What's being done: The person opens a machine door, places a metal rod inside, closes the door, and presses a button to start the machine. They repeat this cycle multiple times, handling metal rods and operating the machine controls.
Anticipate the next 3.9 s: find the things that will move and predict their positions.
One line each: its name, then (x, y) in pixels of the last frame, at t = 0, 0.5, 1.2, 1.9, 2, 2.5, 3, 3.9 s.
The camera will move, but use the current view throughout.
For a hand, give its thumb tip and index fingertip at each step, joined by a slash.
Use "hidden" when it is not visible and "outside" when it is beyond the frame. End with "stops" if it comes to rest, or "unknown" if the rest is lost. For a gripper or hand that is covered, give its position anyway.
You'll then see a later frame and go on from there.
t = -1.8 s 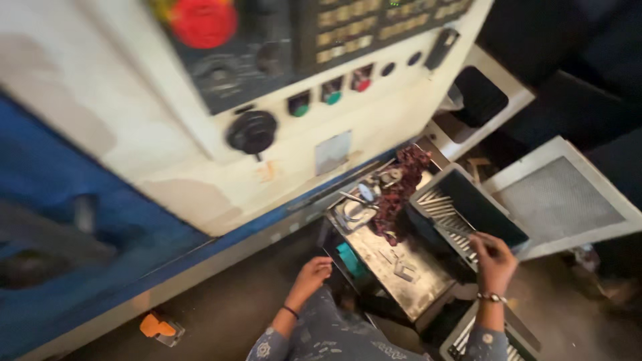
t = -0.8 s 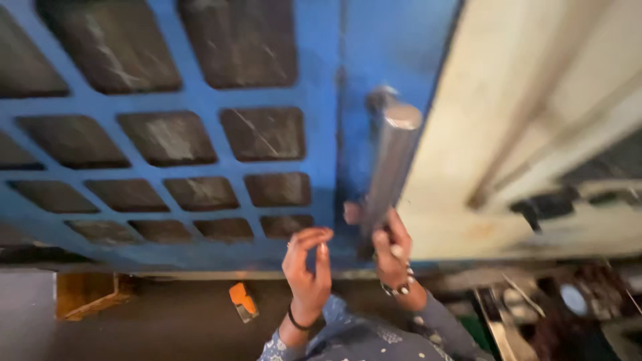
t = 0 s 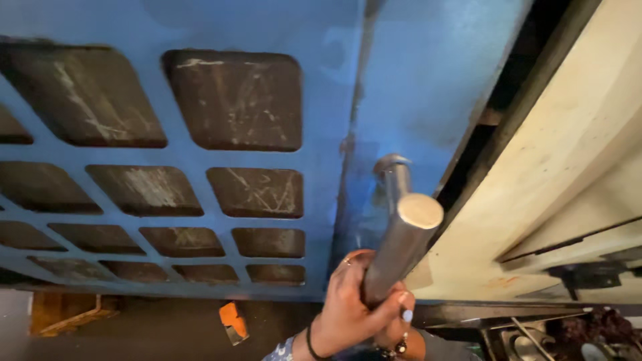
blue sliding machine door with steel handle: (216, 170) (193, 189) (190, 231) (285, 213) (305, 214) (308, 209) (305, 199) (303, 203)
thin metal rod: (407, 315) (386, 297) (378, 311) (452, 323) (463, 326) (463, 331) (457, 330) (465, 329)
left hand: (400, 296)/(383, 263) (380, 284)/(359, 263) (390, 271)/(372, 261) (471, 273)/(452, 265) (479, 277)/(462, 265) (498, 286)/(477, 271) (519, 297)/(501, 274) (509, 290)/(493, 271)
right hand: (394, 311)/(369, 279) (364, 294)/(343, 270) (367, 291)/(351, 265) (441, 297)/(431, 273) (449, 298)/(443, 269) (456, 297)/(448, 266) (478, 287)/(453, 252) (473, 291)/(447, 255)

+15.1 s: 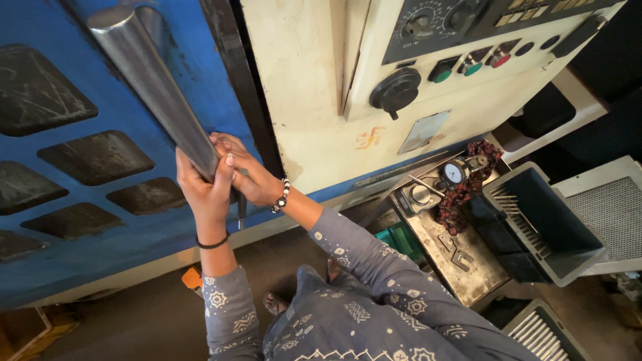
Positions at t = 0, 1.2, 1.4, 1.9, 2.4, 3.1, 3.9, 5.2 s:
blue sliding machine door with steel handle: (99, 155) (100, 155) (100, 155) (102, 156) (102, 157) (100, 155) (103, 151) (12, 166)
thin metal rod: (242, 201) (242, 200) (242, 200) (243, 201) (243, 202) (242, 201) (242, 200) (274, 197)
left hand: (229, 154)/(210, 139) (229, 155)/(211, 140) (229, 155)/(210, 139) (229, 155)/(212, 141) (230, 155)/(212, 140) (227, 156)/(208, 139) (228, 155)/(202, 136) (218, 147)/(193, 136)
right hand: (227, 174)/(206, 142) (228, 174)/(207, 142) (229, 175)/(208, 142) (229, 175)/(209, 142) (229, 177)/(208, 145) (227, 176)/(204, 148) (226, 177)/(208, 138) (282, 156)/(279, 163)

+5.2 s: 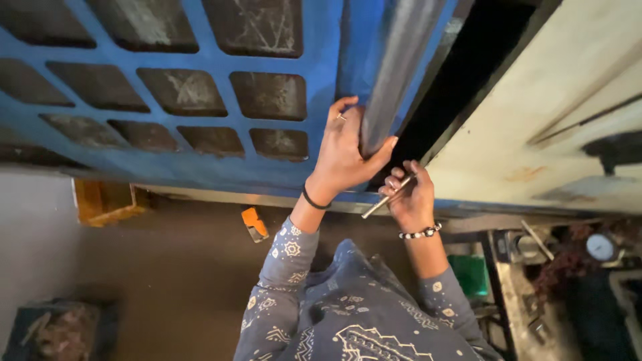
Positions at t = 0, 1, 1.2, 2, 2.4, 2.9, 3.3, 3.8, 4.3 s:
blue sliding machine door with steel handle: (216, 90) (91, 76) (55, 67) outside outside outside (10, 82) (18, 63) (10, 53)
thin metal rod: (388, 197) (333, 151) (305, 112) (254, 46) (257, 39) (234, 23) (229, 5) (234, 15) (232, 12)
thin metal rod: hidden hidden hidden hidden hidden (247, 63) (251, 48) (253, 57) (251, 50)
left hand: (392, 140)/(373, 120) (221, 124)/(206, 117) (179, 122)/(164, 112) (68, 119)/(69, 129) (65, 118)/(56, 123) (65, 116)/(46, 118) (69, 130)/(49, 126) (66, 117)/(59, 119) (65, 109)/(64, 117)
right hand: (416, 160)/(409, 165) (356, 121)/(341, 126) (314, 74)/(303, 81) (270, 22)/(261, 20) (280, 16)/(264, 28) (246, 20)/(247, 36) (233, 52)/(251, 17) (235, 58)/(257, 24) (233, 50)/(256, 22)

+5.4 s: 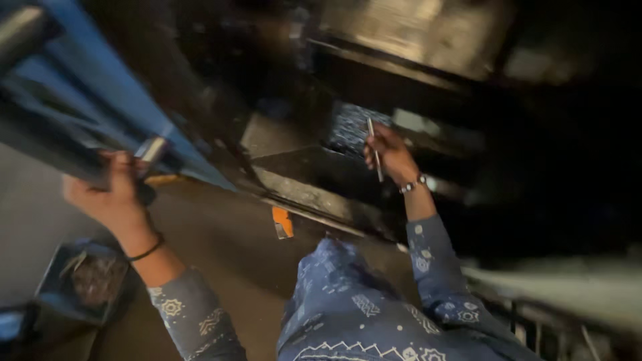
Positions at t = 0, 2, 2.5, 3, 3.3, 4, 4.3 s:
blue sliding machine door with steel handle: (90, 110) hidden hidden (332, 202) stops
thin metal rod: (375, 149) outside outside outside outside hidden hidden
right hand: (370, 137)/(364, 128) outside (579, 357)/(594, 357) (578, 352)/(601, 355) (552, 355)/outside outside outside

